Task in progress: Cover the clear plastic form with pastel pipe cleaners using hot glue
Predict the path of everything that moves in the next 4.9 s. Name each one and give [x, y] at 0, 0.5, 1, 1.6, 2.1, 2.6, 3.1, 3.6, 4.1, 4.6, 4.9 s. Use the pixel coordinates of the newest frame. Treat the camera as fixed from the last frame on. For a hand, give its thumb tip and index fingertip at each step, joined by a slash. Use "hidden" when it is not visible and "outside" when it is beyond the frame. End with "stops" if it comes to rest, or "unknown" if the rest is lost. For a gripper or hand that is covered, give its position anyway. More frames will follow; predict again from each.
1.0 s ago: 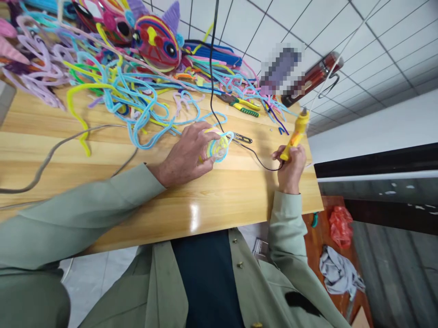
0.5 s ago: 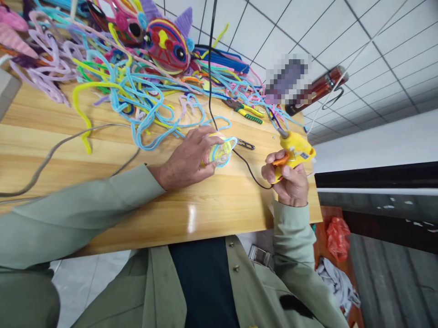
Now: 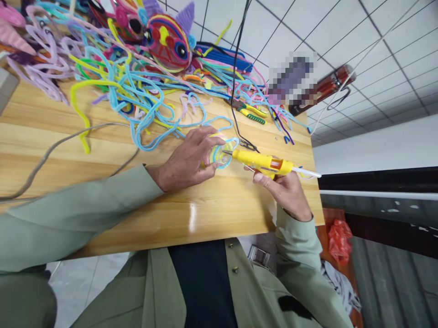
yellow hot glue gun: [263, 162] [254, 161] [254, 161] [254, 160] [253, 161] [255, 160] stops

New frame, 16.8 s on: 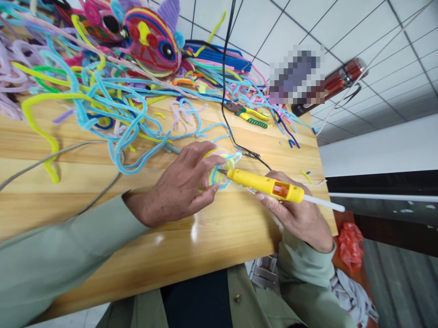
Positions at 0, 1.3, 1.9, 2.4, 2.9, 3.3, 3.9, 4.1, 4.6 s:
yellow hot glue gun: [266, 185] [265, 183] [264, 184] [276, 176] [304, 149] [280, 157] [275, 169] stops
right hand: [255, 192]/[257, 194] [255, 193]/[256, 194] [254, 193]/[255, 194] [259, 189]/[259, 186] [298, 151]/[293, 151] [279, 151]/[280, 151] [241, 190]/[236, 181] [230, 182]/[230, 174] [221, 184]/[223, 172]

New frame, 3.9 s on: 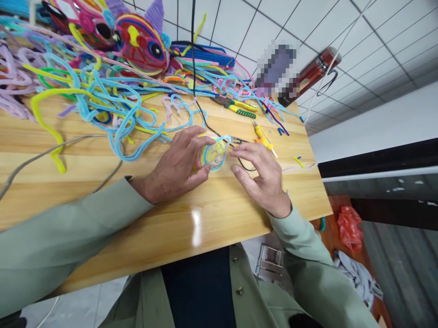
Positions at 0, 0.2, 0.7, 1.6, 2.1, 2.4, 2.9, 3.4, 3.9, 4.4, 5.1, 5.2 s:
yellow hot glue gun: [264, 139] [264, 139] [264, 139] [264, 139] [264, 139] [264, 139] [259, 137] [283, 124] [272, 156] [251, 172] [245, 178] [245, 178]
right hand: [232, 167]/[227, 157] [222, 162]/[221, 152] [214, 165]/[215, 153] [223, 160]/[217, 148] [216, 163]/[211, 145] [259, 146]/[257, 139] [257, 138]/[262, 152] [282, 135]/[281, 140] [258, 175]/[256, 172] [246, 187]/[245, 187] [243, 188]/[241, 186] [242, 189]/[241, 187]

